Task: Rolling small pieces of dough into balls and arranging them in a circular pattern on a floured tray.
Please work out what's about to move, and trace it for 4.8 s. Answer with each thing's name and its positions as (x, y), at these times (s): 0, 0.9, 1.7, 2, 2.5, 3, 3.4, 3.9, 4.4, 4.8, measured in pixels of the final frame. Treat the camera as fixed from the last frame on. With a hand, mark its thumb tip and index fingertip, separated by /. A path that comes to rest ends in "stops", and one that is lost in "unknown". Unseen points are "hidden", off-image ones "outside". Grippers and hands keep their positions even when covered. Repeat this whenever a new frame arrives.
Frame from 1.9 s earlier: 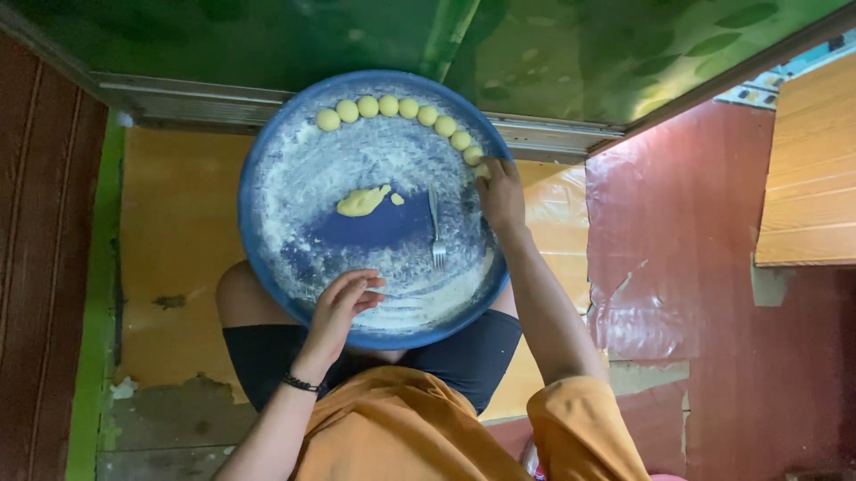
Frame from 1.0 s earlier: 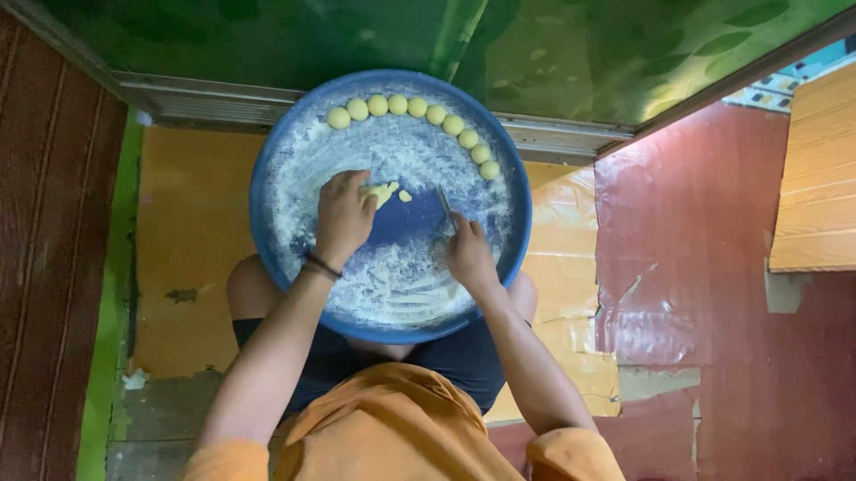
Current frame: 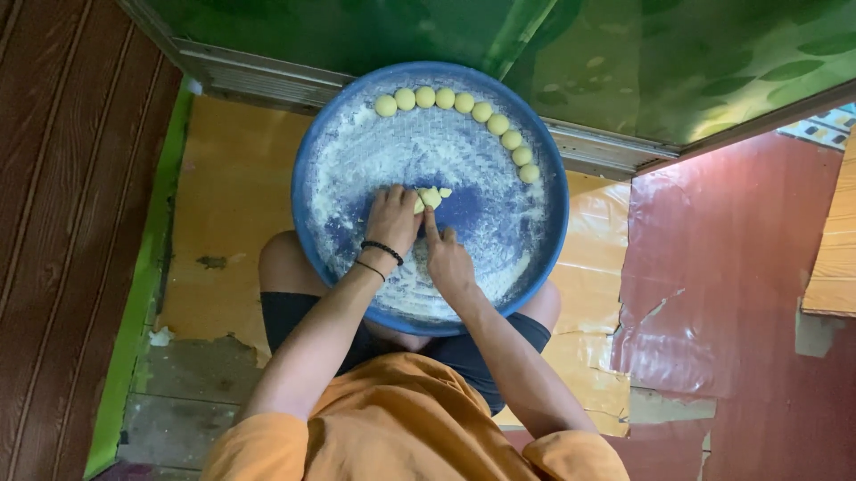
metal fork: (450, 215) (479, 219) (492, 234) stops
smooth yellow dough piece: (431, 198) (442, 196) (430, 234) (444, 228) (459, 237) (448, 239) hidden hidden hidden hidden
left hand: (422, 211)/(411, 199) (445, 220)/(444, 208) (426, 226)/(423, 221) (439, 223)/(439, 213) (452, 235)/(451, 230) (446, 232)/(441, 233) (423, 209)/(430, 227) (374, 246)/(435, 196) (420, 235)/(446, 224) (404, 206)/(430, 241)
right hand: (440, 244)/(431, 209) (484, 250)/(480, 225) (443, 231)/(439, 216) (440, 239)/(448, 207) (460, 249)/(466, 224) (451, 254)/(458, 229) (408, 258)/(412, 251) (365, 282)/(376, 193) (448, 207)/(432, 167) (462, 189)/(431, 172)

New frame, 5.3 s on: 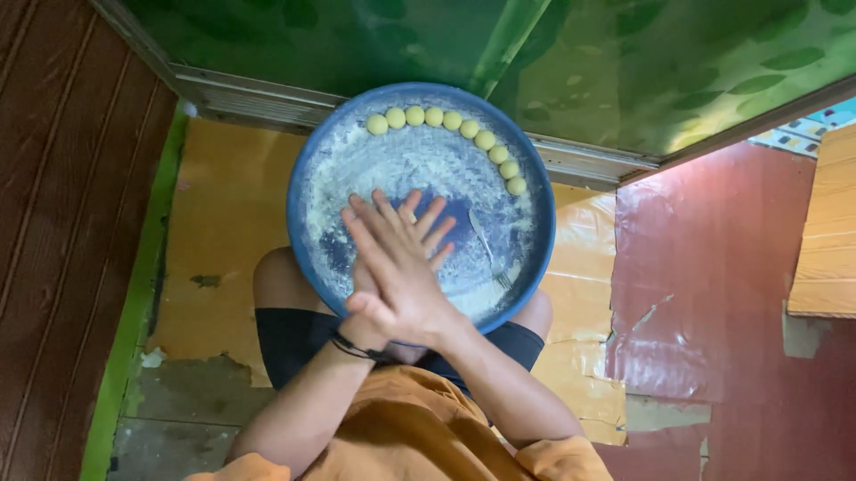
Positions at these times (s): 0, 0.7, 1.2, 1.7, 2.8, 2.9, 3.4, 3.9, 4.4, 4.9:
left hand: (365, 212)/(415, 189) (417, 232)/(447, 219) (382, 217)/(432, 188) (363, 219)/(405, 198) (402, 209)/(412, 188) (408, 210)/(410, 185) (439, 245)/(441, 226) (428, 241)/(430, 228) (439, 250)/(437, 223) (431, 257)/(436, 241)
right hand: (345, 310)/(344, 210) (434, 197)/(447, 158) (390, 266)/(380, 184) (384, 230)/(392, 178) (396, 248)/(395, 233) (399, 262)/(393, 237) (444, 249)/(443, 240) (458, 237)/(455, 224) (451, 247)/(448, 233) (460, 248)/(457, 229)

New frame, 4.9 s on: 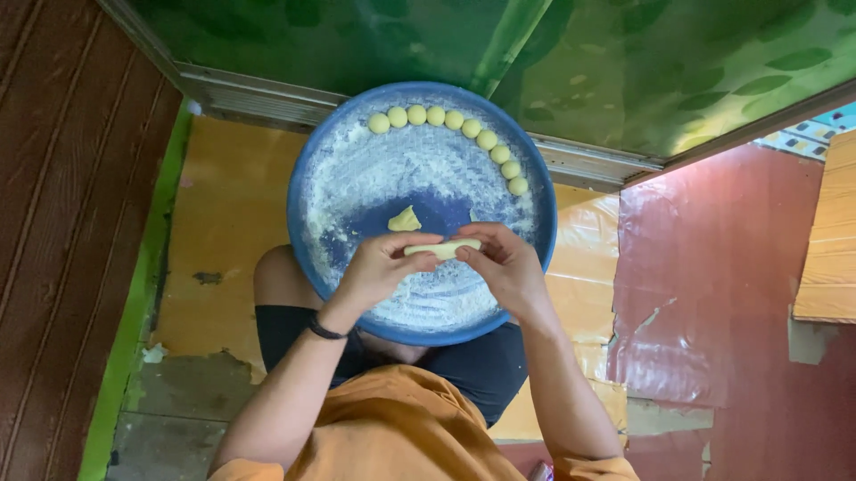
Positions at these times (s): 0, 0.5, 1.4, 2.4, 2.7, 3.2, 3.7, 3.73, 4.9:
left hand: (434, 256)/(439, 241) (428, 216)/(446, 213) (364, 213)/(412, 192) (386, 220)/(427, 192) (382, 208)/(422, 189) (476, 272)/(478, 227) (426, 233)/(451, 209) (414, 223)/(445, 200) (423, 227)/(458, 208)
right hand: (462, 249)/(459, 229) (431, 249)/(439, 227) (387, 269)/(395, 197) (383, 272)/(382, 188) (398, 294)/(403, 223) (513, 194)/(492, 173) (422, 243)/(404, 176) (409, 255)/(392, 183) (410, 249)/(393, 179)

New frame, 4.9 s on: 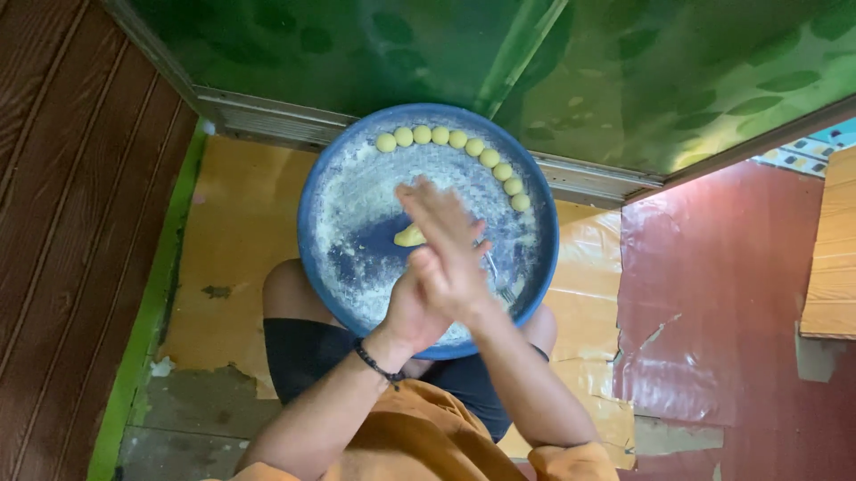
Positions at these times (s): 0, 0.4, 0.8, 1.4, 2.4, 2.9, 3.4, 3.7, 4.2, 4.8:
smooth yellow dough piece: hidden hidden hidden hidden (365, 239) (394, 232) (408, 238) (420, 243) hidden hidden
left hand: (426, 239)/(461, 220) (369, 219)/(415, 189) (434, 247)/(451, 231) (369, 214)/(415, 193) (345, 203)/(374, 227) (374, 201)/(408, 200) (423, 211)/(436, 193) (436, 228)/(445, 198) (419, 219)/(452, 245) (406, 264)/(448, 231)
right hand: (413, 260)/(397, 192) (401, 278)/(411, 208) (452, 200)/(469, 164) (363, 304)/(370, 217) (420, 231)/(419, 206) (429, 238)/(428, 235) (417, 265)/(417, 235) (497, 265)/(495, 232) (408, 267)/(401, 189) (439, 276)/(448, 201)

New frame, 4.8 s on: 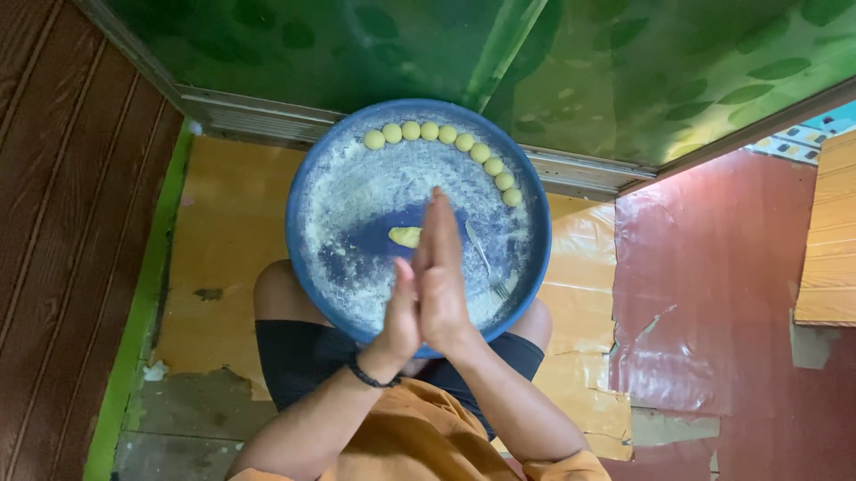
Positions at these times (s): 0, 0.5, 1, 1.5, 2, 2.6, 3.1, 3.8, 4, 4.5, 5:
left hand: (396, 264)/(438, 230) (462, 284)/(482, 279) (366, 222)/(423, 194) (401, 266)/(447, 210) (448, 282)/(468, 276) (345, 209)/(397, 184) (435, 274)/(454, 235) (400, 219)/(442, 204) (332, 216)/(387, 170) (432, 261)/(455, 235) (405, 232)/(433, 191)
right hand: (428, 275)/(436, 200) (504, 213)/(465, 189) (362, 334)/(355, 230) (441, 285)/(453, 199) (508, 218)/(470, 186) (352, 343)/(358, 246) (483, 231)/(500, 171) (412, 282)/(385, 187) (349, 351)/(353, 246) (453, 213)/(479, 163) (381, 282)/(379, 190)

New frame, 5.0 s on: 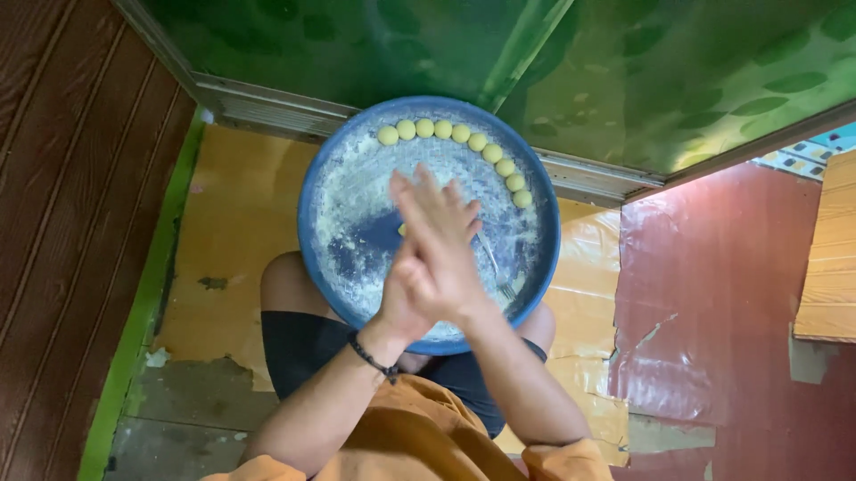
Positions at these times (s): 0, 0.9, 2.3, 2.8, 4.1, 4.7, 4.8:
smooth yellow dough piece: hidden hidden hidden hidden (448, 252) (446, 234) (451, 222)
left hand: (416, 227)/(443, 187) (389, 225)/(444, 196) (427, 241)/(456, 205) (383, 223)/(460, 216) (442, 254)/(440, 238) (419, 242)/(419, 222) (421, 236)/(422, 211)
right hand: (393, 275)/(393, 183) (388, 275)/(409, 183) (402, 285)/(408, 211) (380, 309)/(386, 235) (462, 261)/(460, 245) (479, 238)/(478, 224) (479, 242)/(482, 219)

